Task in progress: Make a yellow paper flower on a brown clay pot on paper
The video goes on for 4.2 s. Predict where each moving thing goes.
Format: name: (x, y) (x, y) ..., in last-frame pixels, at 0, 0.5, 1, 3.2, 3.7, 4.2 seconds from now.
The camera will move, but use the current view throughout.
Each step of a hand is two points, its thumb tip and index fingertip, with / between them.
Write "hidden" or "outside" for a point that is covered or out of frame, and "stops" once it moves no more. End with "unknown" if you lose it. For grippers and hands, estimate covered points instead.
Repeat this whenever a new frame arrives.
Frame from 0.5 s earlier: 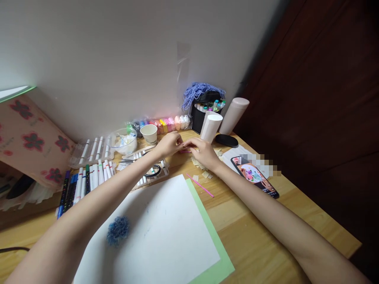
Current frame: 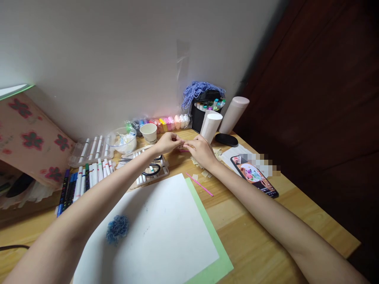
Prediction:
left hand: (186, 141)/(181, 147) (187, 141)/(181, 147) (187, 140)/(183, 141) (156, 185)/(179, 172) (168, 211)/(186, 188) (159, 213)/(172, 208)
right hand: (185, 146)/(183, 147) (189, 145)/(186, 145) (188, 143)/(188, 144) (126, 230)/(124, 181) (139, 252)/(133, 206) (133, 269)/(125, 229)

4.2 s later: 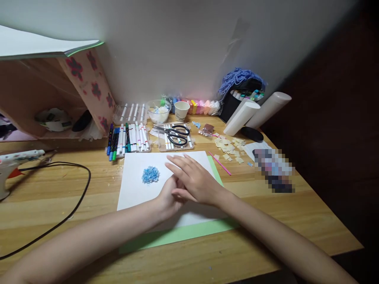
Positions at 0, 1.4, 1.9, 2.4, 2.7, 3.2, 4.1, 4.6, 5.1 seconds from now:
left hand: (189, 168)/(199, 167) (136, 177)/(133, 177) (136, 177)/(133, 173) (136, 178)/(133, 173) (136, 178)/(132, 174) (136, 177)/(133, 173) (135, 176)/(133, 175) stops
right hand: (172, 193)/(167, 168) (177, 171)/(173, 167) (176, 167)/(174, 165) (180, 170)/(173, 159) (182, 173)/(171, 165) (180, 176)/(169, 168) (151, 165)/(150, 139) (153, 168)/(150, 143) (177, 194)/(169, 166)

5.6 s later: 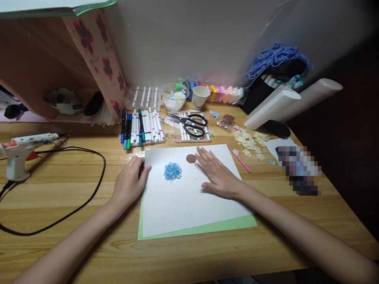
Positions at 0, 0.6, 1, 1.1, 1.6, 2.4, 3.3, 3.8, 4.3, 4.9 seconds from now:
right hand: (198, 190)/(193, 155) (195, 177)/(188, 153) (194, 176)/(186, 155) (196, 176)/(189, 152) (194, 181)/(186, 158) (195, 177)/(187, 156) (196, 177)/(189, 157) (194, 180)/(187, 160) (196, 177)/(191, 155) (197, 176)/(192, 156)

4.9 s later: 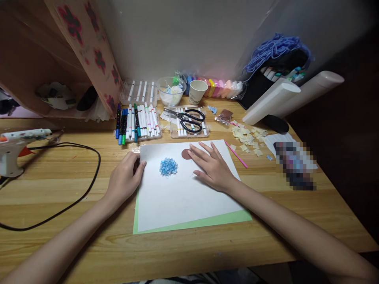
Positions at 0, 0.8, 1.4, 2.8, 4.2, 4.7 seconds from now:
pink sculpting tool: (236, 155) (236, 155) (236, 155) (236, 155) (293, 136) (246, 144)
left hand: (144, 163)/(141, 165) (145, 163)/(142, 164) (145, 163)/(142, 164) (143, 162)/(142, 163) (239, 147)/(234, 144) (208, 146)/(200, 142)
right hand: (193, 172)/(189, 151) (196, 169)/(189, 153) (192, 169)/(188, 148) (196, 167)/(187, 151) (296, 139)/(293, 140) (253, 150)/(247, 150)

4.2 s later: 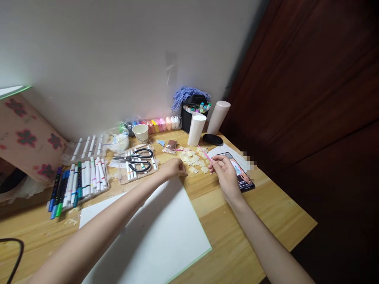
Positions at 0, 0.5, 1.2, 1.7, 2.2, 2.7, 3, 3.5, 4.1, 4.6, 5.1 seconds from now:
pink sculpting tool: (208, 158) (178, 176) (152, 186) (146, 190) (143, 190) (133, 189) (133, 188) (138, 188) (138, 188) (134, 189) (132, 189)
left hand: (186, 174)/(182, 173) (148, 189)/(143, 186) (136, 194)/(139, 195) (137, 195)/(139, 194) (137, 194)/(138, 192) (135, 192)/(136, 192) (137, 205)/(138, 194) (138, 202)/(139, 193) (138, 203)/(139, 193) stops
right hand: (212, 159)/(213, 159) (185, 179)/(183, 180) (159, 177)/(156, 186) (150, 185)/(147, 192) (146, 186)/(143, 193) (130, 189)/(137, 194) (129, 188)/(139, 192) (137, 187)/(141, 190) (136, 186)/(141, 189) (130, 188)/(139, 192) (131, 190)/(134, 196)

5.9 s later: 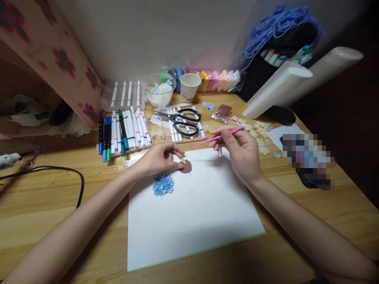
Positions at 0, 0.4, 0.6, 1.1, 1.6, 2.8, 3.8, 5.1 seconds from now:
pink sculpting tool: (219, 137) (270, 129) (263, 129) (257, 103) (253, 143) (210, 148) (211, 163) (196, 149)
small yellow paper piece: hidden hidden hidden (242, 121) (227, 147) (192, 162) (189, 161) (187, 160)
left hand: (185, 167)/(184, 157) (186, 145)/(185, 149) (189, 143)/(188, 148) (183, 142)/(183, 149) (229, 147)/(222, 150) (188, 160)/(186, 164) (185, 160)/(183, 162) (169, 158)/(176, 157)
right hand: (224, 131)/(213, 135) (254, 139)/(250, 138) (253, 133)/(248, 135) (245, 118)/(243, 120) (234, 146)/(247, 152) (193, 158)/(203, 159) (215, 155)/(208, 173) (187, 154)/(195, 157)

